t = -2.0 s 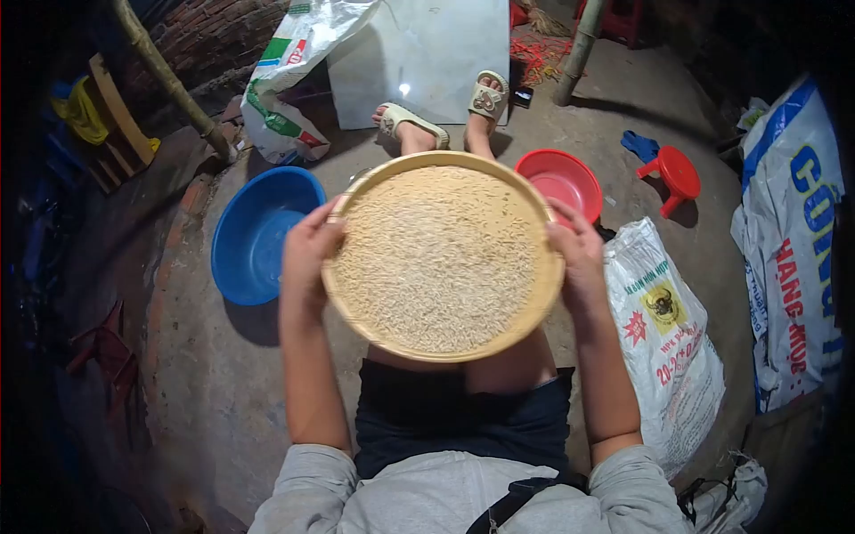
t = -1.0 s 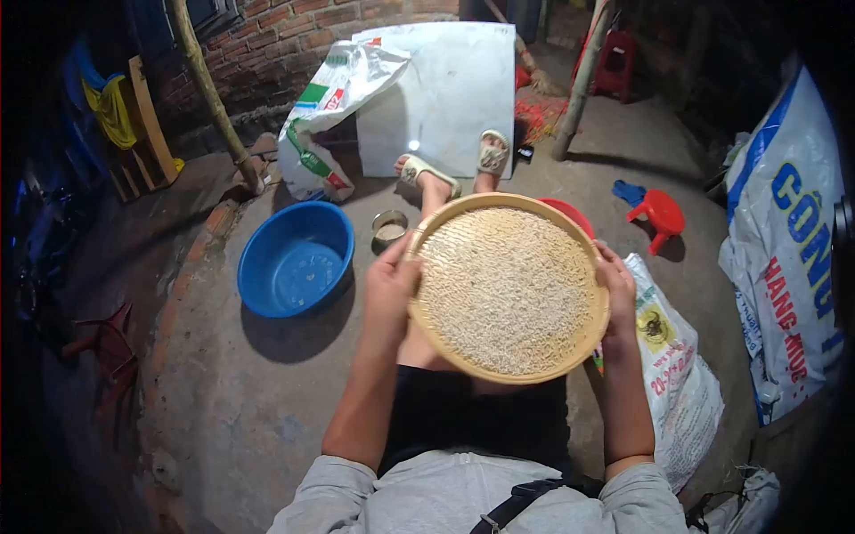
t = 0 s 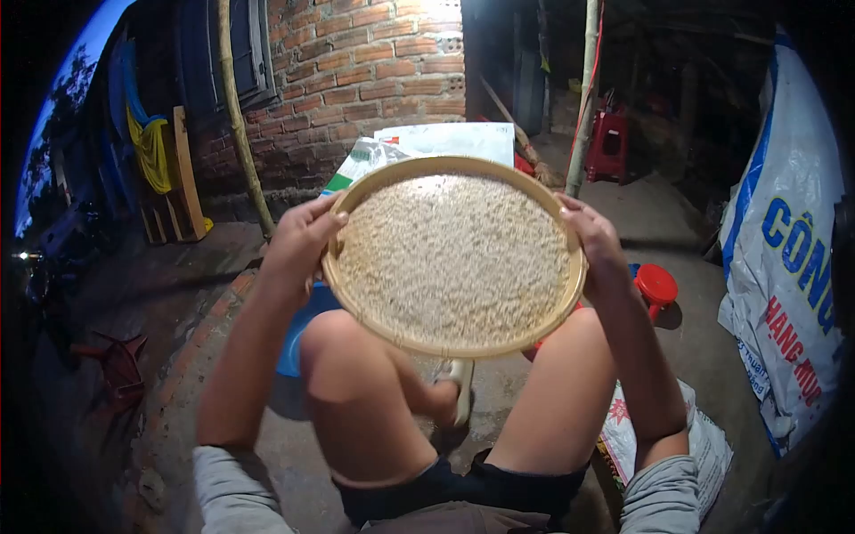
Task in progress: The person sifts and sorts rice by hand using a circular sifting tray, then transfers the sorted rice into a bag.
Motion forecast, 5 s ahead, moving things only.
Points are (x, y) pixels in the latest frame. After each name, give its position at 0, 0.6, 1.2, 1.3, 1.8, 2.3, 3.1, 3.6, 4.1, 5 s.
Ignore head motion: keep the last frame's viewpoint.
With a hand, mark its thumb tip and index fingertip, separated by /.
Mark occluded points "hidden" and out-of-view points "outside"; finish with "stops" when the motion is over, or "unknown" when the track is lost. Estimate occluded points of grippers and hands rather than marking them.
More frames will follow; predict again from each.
round tan sifting tray: (454, 258) (421, 258) (434, 271) (428, 274) (418, 284) (410, 291) (414, 294) (438, 290) (447, 288) (448, 284)
small metal cup: (398, 306) (398, 306) (398, 306) (398, 306) (398, 306) (398, 306) (398, 306) (398, 306) (398, 304) (429, 335)
left hand: (344, 215)/(355, 197) (370, 244)/(371, 243) (400, 248)/(397, 228) (410, 248)/(407, 228) (426, 286)/(429, 280) (407, 291)/(410, 289) (384, 261)/(385, 262) (387, 282)/(388, 284) (397, 305)/(382, 300) (398, 277)/(399, 280)
right hand: (564, 211)/(552, 201) (475, 235)/(475, 239) (482, 243)/(476, 245) (474, 245)/(468, 248) (460, 256)/(456, 261) (451, 262)/(447, 270) (455, 268)/(452, 275) (475, 267)/(473, 275) (481, 269)/(481, 274) (483, 257)/(482, 264)

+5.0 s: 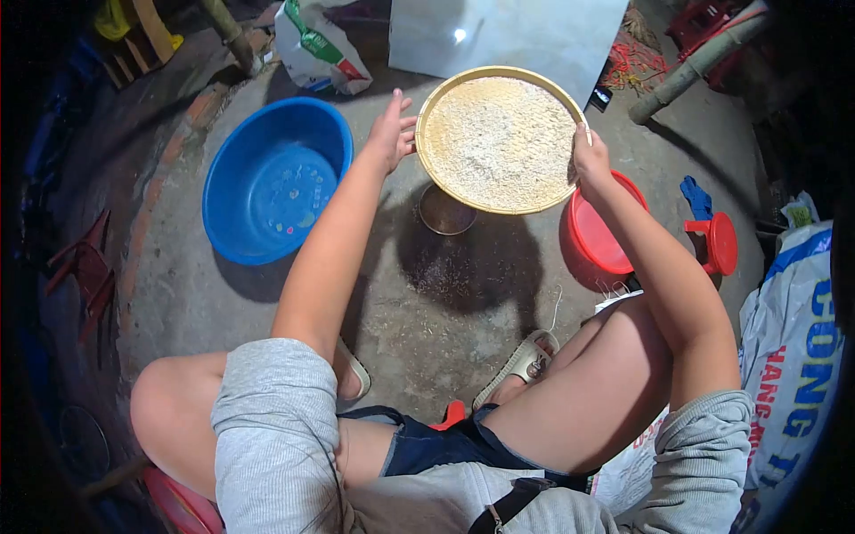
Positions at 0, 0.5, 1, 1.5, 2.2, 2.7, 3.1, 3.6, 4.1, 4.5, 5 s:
round tan sifting tray: (502, 140) (538, 149) (478, 139) (410, 98) (364, 93) (390, 92) (443, 122) (456, 128) (442, 162) (479, 125) (497, 133)
left hand: (415, 110)/(417, 110) (460, 107)/(474, 110) (401, 133)/(412, 128) (336, 118)/(342, 114) (297, 123)/(304, 119) (315, 115)/(323, 111) (357, 104)/(371, 107) (429, 109)/(396, 76) (529, 157)/(525, 122) (532, 177)/(556, 164) (522, 168)/(527, 161)
right hand: (579, 124)/(569, 129) (532, 149)/(540, 113) (509, 184)/(503, 179) (479, 139)/(473, 132) (475, 152)/(469, 150) (488, 154)/(466, 137) (541, 86)/(505, 96) (552, 106)/(528, 114) (536, 124)/(515, 129) (576, 111)/(553, 114) (576, 113)/(557, 118)

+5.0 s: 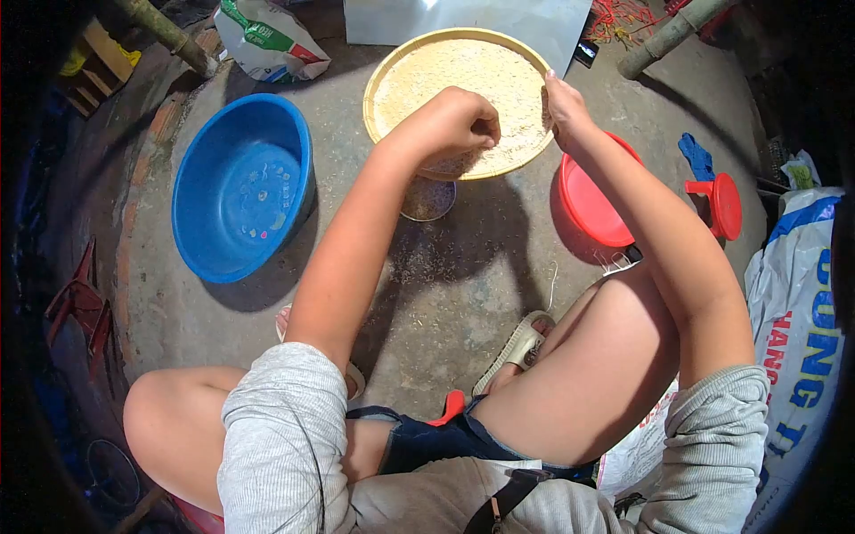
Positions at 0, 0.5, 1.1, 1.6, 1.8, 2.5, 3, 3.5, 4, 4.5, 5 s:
round tan sifting tray: (461, 104) (489, 97) (504, 92) (453, 126) (462, 130) (428, 118) (329, 92) (393, 105) (497, 156) (481, 160) (434, 144)
left hand: (487, 142)/(493, 134) (450, 132)/(452, 124) (417, 130)/(396, 116) (365, 90)/(380, 85) (376, 101)/(391, 96) (349, 132)/(355, 125) (270, 134)/(271, 124) (309, 108)/(322, 101) (407, 130)/(415, 124) (388, 135)/(402, 132) (343, 123)/(356, 117)
right hand: (551, 70)/(529, 78) (567, 70)/(547, 81) (591, 72)/(570, 86) (531, 90)/(534, 95) (526, 98)/(549, 86) (455, 154)/(454, 150) (416, 157)/(412, 150) (497, 65)/(471, 85) (557, 113)/(549, 125) (554, 122)/(545, 138) (522, 114)/(516, 131)

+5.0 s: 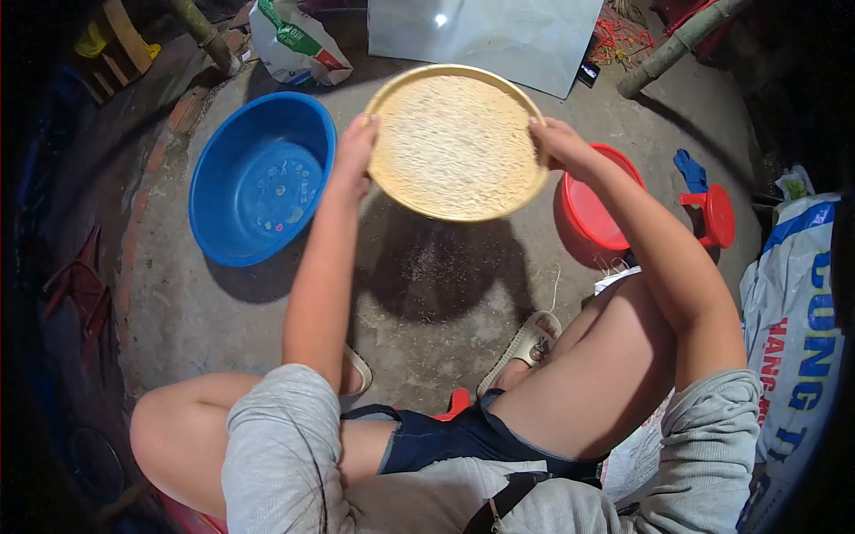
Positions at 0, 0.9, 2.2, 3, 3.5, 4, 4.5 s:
round tan sifting tray: (456, 143) (284, 135) (363, 88) (528, 275) (516, 226) stops
red plastic basin: (600, 198) (600, 198) (600, 198) (621, 207) (605, 161) (605, 161) (598, 183)
white sack with yellow buffalo logo: (637, 457) (637, 457) (637, 457) (637, 457) (637, 457) (728, 327) hidden
left hand: (377, 117)/(387, 114) (243, 179)/(240, 180) (287, 70)/(290, 57) (511, 225)/(512, 228) (479, 222)/(461, 217) (613, 288)/(602, 249) (701, 278)/(711, 237)
right hand: (532, 120)/(526, 136) (459, 154)/(462, 139) (475, 172)/(460, 157) (612, 285)/(614, 267) (611, 308)/(611, 264) (698, 253)/(696, 240) unknown

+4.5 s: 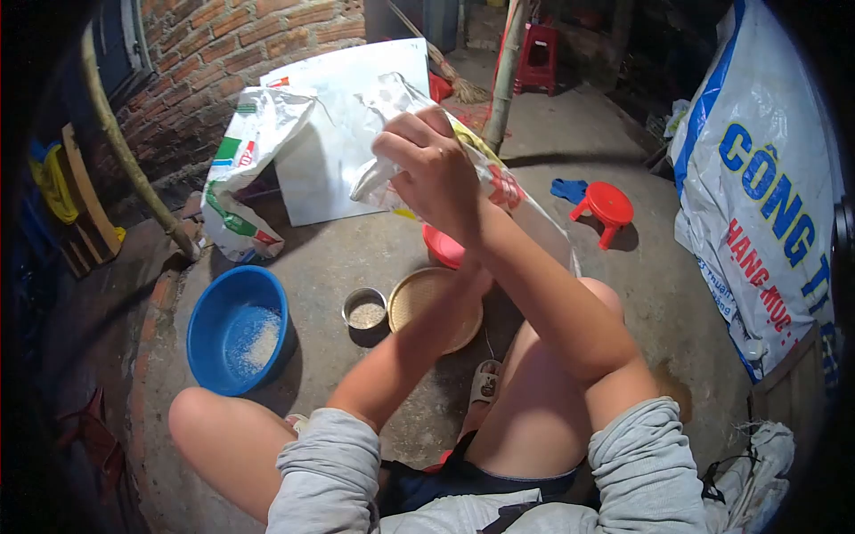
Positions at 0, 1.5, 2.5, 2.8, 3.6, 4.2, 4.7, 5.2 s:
red plastic basin: (445, 244) (307, 269) (307, 269) (307, 269) (304, 274) (306, 273) (302, 270) (352, 302)
white sack with yellow buffalo logo: (494, 187) (556, 154) (586, 241) stops
white feed sack with green and red print: (243, 167) (243, 167) (243, 167) (243, 167) (261, 185) (266, 191) (276, 183) (253, 159)
left hand: (510, 246)/(510, 219) (394, 276)/(441, 233) (219, 227)/(216, 196) (223, 218)/(201, 207) (247, 210)/(233, 199) (241, 225)/(237, 220) (220, 184)/(217, 182) (189, 147)/(186, 143)
right hand: (401, 162)/(382, 142) (699, 153)/(693, 140) (334, 254)/(328, 228) (335, 285)/(327, 261) (328, 280)/(326, 265) (329, 277)/(327, 266) (312, 264)/(316, 250) (257, 224)/(271, 188)

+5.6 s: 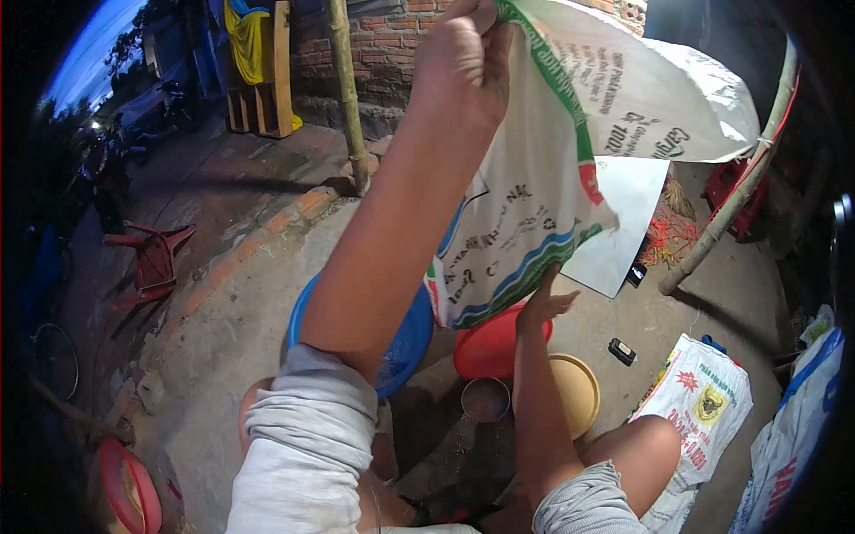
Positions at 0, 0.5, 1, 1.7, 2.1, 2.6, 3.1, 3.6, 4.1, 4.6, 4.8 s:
red plastic basin: (497, 342) (497, 342) (497, 342) (497, 342) (497, 342) (497, 342) (497, 342) (505, 322) (494, 325) stops
white feed sack with green and red print: (541, 167) (478, 203) (438, 281) (449, 301) (439, 293) (417, 322) (407, 306) (385, 317) (359, 282) (324, 275) (317, 263)
left hand: (479, 3)/outside (268, 7)/(298, 1) (346, 216)/(299, 201) (387, 304)/(389, 309) (385, 196)/(378, 191) (484, 207)/(471, 159) (395, 166)/(413, 155) (418, 171)/(429, 167) (326, 137)/(336, 131) (231, 139)/(232, 129) (218, 145)/(219, 135)
right hand: (551, 264)/(569, 265) (561, 231)/(546, 228) (578, 209)/(576, 214) (578, 177)/(576, 182) (536, 178)/(546, 193) (484, 206)/(504, 197) (484, 216)/(499, 230) (523, 294)/(515, 275) (490, 250)/(470, 261) (493, 189)/(481, 205) (503, 166)/(485, 175)

